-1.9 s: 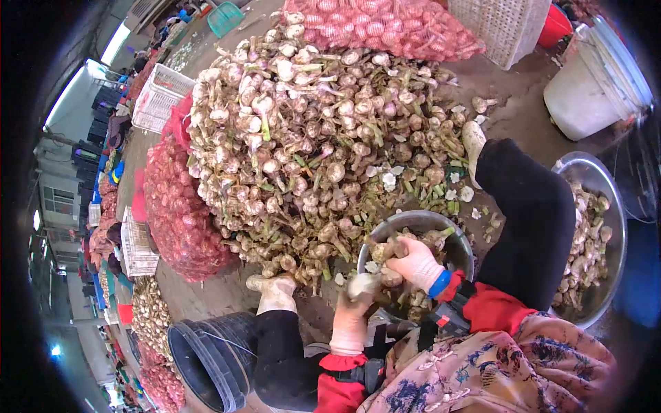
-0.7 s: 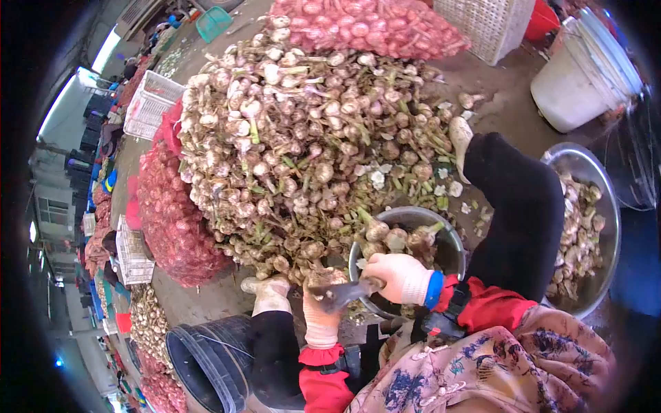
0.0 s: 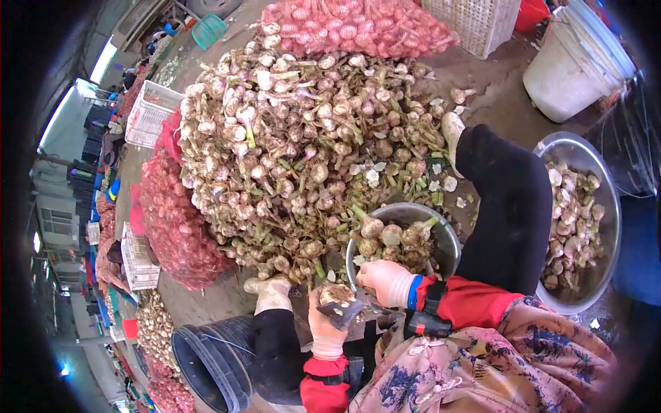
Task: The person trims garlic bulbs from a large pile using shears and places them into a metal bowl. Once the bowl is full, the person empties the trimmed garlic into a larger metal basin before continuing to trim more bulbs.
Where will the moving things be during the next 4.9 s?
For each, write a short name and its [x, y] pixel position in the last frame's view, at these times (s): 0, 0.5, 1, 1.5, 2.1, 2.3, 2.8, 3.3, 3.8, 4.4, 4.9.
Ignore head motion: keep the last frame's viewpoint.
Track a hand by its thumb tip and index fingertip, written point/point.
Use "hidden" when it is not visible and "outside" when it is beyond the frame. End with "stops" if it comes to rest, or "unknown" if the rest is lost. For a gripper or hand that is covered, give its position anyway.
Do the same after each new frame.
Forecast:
wide-bladed trimming knife: [348, 308] [357, 281] [381, 245] [382, 197] [362, 218] [343, 235] [339, 324] [361, 287] [373, 258] [374, 207] [330, 300]
garlic bulb: [336, 297] [282, 313] [306, 293] hidden hidden hidden hidden hidden hidden hidden hidden
garlic bulb: hidden hidden hidden hidden [331, 257] [324, 289] [330, 311] [295, 318] [320, 293] [408, 219] [408, 219]
left hand: [343, 300]/[338, 291] [299, 307]/[289, 300] [347, 285]/[343, 284] [328, 228]/[327, 218] [327, 260]/[321, 246] [344, 296]/[316, 273] [340, 316]/[323, 296] [312, 313]/[300, 302] [327, 300]/[323, 281] [333, 245]/[330, 238] [328, 295]/[318, 272]
right hand: [378, 289]/[369, 282] [364, 283]/[361, 275] [375, 261]/[371, 249] [366, 232]/[365, 218] [344, 255]/[340, 241] [339, 284]/[330, 270] [369, 304]/[358, 299] [363, 295]/[356, 284] [375, 272]/[371, 262] [361, 240]/[362, 227] [363, 288]/[358, 283]

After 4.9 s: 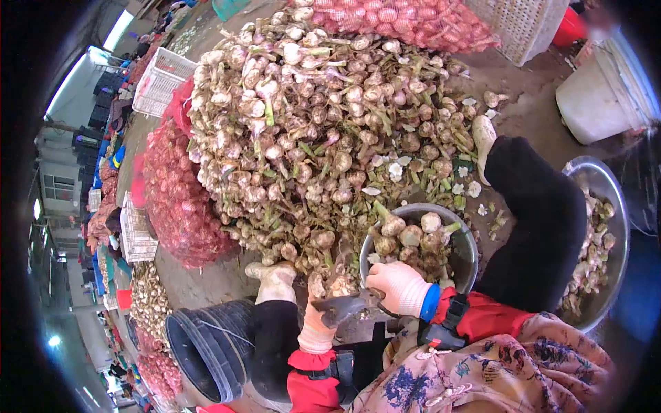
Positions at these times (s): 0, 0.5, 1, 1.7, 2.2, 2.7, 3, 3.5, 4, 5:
wide-bladed trimming knife: [346, 304] [355, 332] [363, 266] [393, 253] [404, 212] [385, 223] [352, 291] [368, 336] [382, 270] [357, 293]
garlic bulb: [340, 286] [343, 319] [339, 329] [351, 307] hidden hidden hidden hidden hidden hidden
garlic bulb: hidden hidden hidden hidden [322, 236] [331, 231] [339, 274] [350, 317] [326, 350] [322, 323]
left hand: [345, 299]/[335, 272] [326, 323]/[343, 301] [362, 330]/[332, 312] [351, 306]/[354, 304] [335, 238]/[309, 240] [338, 257]/[336, 242] [357, 303]/[352, 274] [358, 325]/[360, 307] [347, 338]/[347, 338] [307, 333]/[314, 309]
right hand: [382, 294]/[377, 289] [387, 310]/[378, 304] [389, 276]/[387, 270] [394, 268]/[392, 253] [386, 245]/[387, 229] [382, 251]/[384, 240] [388, 283]/[380, 275] [397, 312]/[384, 304] [387, 285]/[381, 270] [377, 292]/[369, 285]

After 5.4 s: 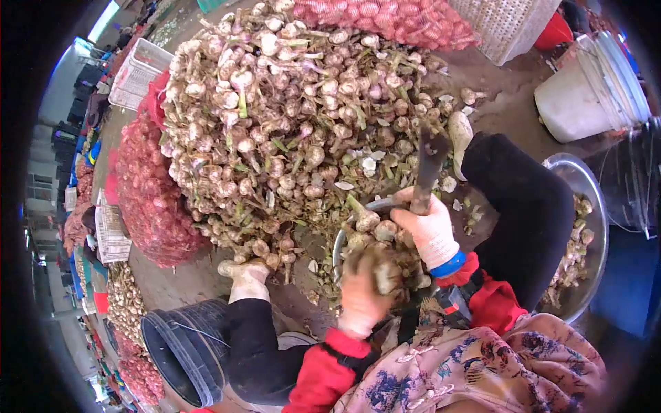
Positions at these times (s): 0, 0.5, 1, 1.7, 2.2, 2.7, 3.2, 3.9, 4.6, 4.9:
wide-bladed trimming knife: [429, 167] [428, 161] [377, 186] [326, 321] [341, 268] [363, 266] [380, 196] [316, 314] [326, 303] [331, 297]
garlic bulb: [384, 275] hidden hidden [433, 270] stops
garlic bulb: hidden hidden [269, 219] [320, 300] [289, 319] [299, 301] hidden hidden hidden hidden
garlic bulb: hidden hidden hidden hidden hidden hidden hidden [314, 293] [316, 339] [280, 318]
left hand: [390, 281]/[371, 252] [330, 225]/[323, 215] [279, 217]/[265, 218] [301, 299]/[319, 284] [311, 321]/[290, 306] [315, 311]/[305, 288] [319, 242]/[315, 230] [336, 304]/[314, 283] [334, 330]/[294, 322] [293, 324]/[273, 304]
right hand: [394, 213]/[399, 199] [387, 205]/[390, 193] [358, 226]/[361, 216] [361, 303]/[353, 297] [358, 280]/[355, 269] [360, 277]/[359, 270] [363, 234]/[363, 223] [356, 299]/[346, 292] [373, 287]/[368, 278] [352, 302]/[347, 294]

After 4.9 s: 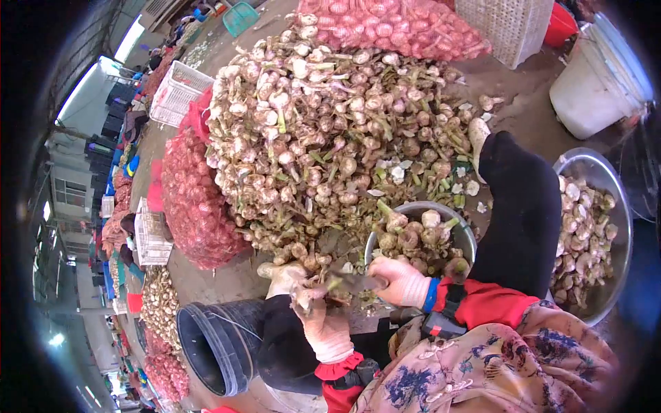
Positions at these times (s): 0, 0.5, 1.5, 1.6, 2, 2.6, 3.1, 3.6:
wide-bladed trimming knife: [357, 282] [393, 239] [366, 246] [354, 263] [355, 307] [380, 265] [392, 255] [388, 217]
garlic bulb: [310, 296] [352, 283] hidden hidden hidden hidden hidden hidden
garlic bulb: hidden hidden [330, 244] [333, 258] [351, 288] [311, 299] [326, 284] hidden
left hand: [321, 300]/[305, 285] [366, 285]/[353, 271] [338, 251]/[320, 233] [348, 266]/[323, 246] [362, 291]/[348, 273] [321, 297]/[303, 288] [326, 281]/[329, 269] [318, 253]/[313, 258]
right hand: [376, 287]/[371, 279] [388, 253]/[386, 239] [378, 256]/[374, 244] [381, 263]/[376, 256] [388, 288]/[380, 282] [385, 272]/[380, 264] [392, 265]/[387, 257] [380, 242]/[380, 234]

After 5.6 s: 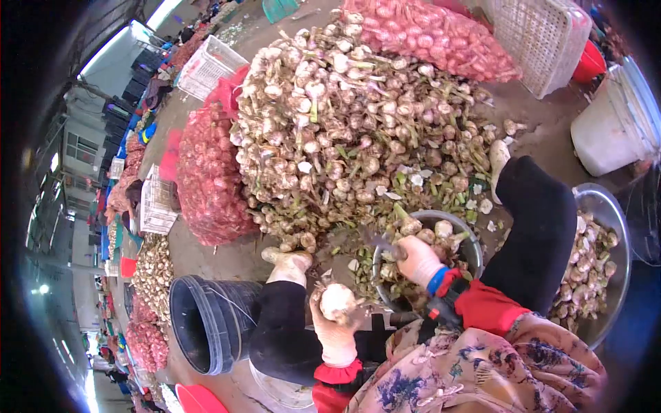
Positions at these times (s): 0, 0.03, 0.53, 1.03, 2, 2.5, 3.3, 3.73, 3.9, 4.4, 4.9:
wide-bladed trimming knife: [386, 247] [382, 251] [396, 271] [418, 210] [365, 279] [364, 305] [403, 251] [425, 200] [419, 199] [377, 246] [366, 300]
garlic bulb: [337, 301] [334, 298] [328, 283] hidden hidden hidden hidden hidden hidden hidden hidden
garlic bulb: hidden hidden hidden hidden [349, 275] [364, 292] [358, 269] hidden hidden hidden hidden
garlic bulb: hidden hidden hidden hidden hidden hidden hidden hidden hidden [350, 246] [364, 280]
left hand: [349, 308]/[329, 287] [346, 305]/[325, 286] [344, 282]/[337, 263] [325, 236]/[314, 238] [374, 291]/[372, 278] [384, 303]/[364, 283] [379, 274]/[363, 259] [340, 244]/[333, 242] [322, 255]/[309, 250] [356, 260]/[344, 236] [361, 287]/[357, 271]
right hand: [399, 258]/[399, 250] [397, 263]/[396, 254] [396, 279]/[391, 272] [405, 235]/[408, 221] [392, 280]/[384, 271] [394, 291]/[388, 284] [406, 260]/[402, 249] [410, 228]/[414, 215] [404, 227]/[404, 216] [392, 253]/[390, 243] [397, 286]/[388, 277]

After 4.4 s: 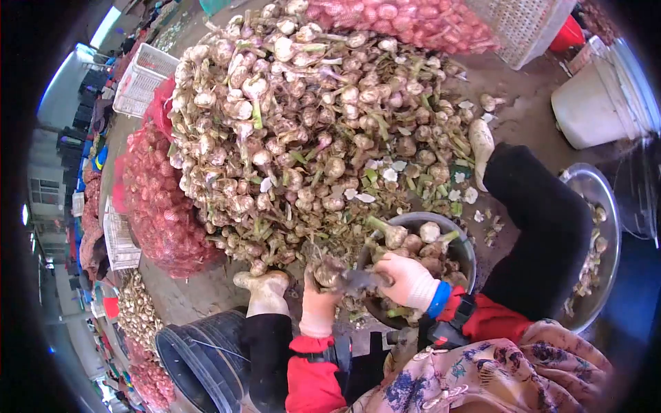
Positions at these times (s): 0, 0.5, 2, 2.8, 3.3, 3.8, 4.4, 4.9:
small metal bowl: [417, 271] [417, 271] [415, 271] [652, 153] hidden hidden [394, 279] [396, 250]
wide-bladed trimming knife: [362, 280] [361, 342] hidden hidden [646, 274] hidden [456, 225] [451, 194]
garlic bulb: [455, 281] [455, 281] [455, 281] [656, 217] hidden hidden hidden hidden
garlic bulb: [328, 273] [356, 330] hidden hidden hidden hidden hidden hidden
left hand: [338, 287]/[319, 263] [355, 340]/[346, 320] [400, 271]/[377, 258] [591, 127]/[584, 101] [616, 163]/[604, 129] [356, 304]/[352, 275] [344, 287]/[339, 286] [346, 200]/[325, 199]
right hand: [381, 285]/[377, 274] [392, 320]/[381, 313] [462, 244]/[464, 239] [660, 180]/[657, 176] [642, 276]/[648, 273] unknown

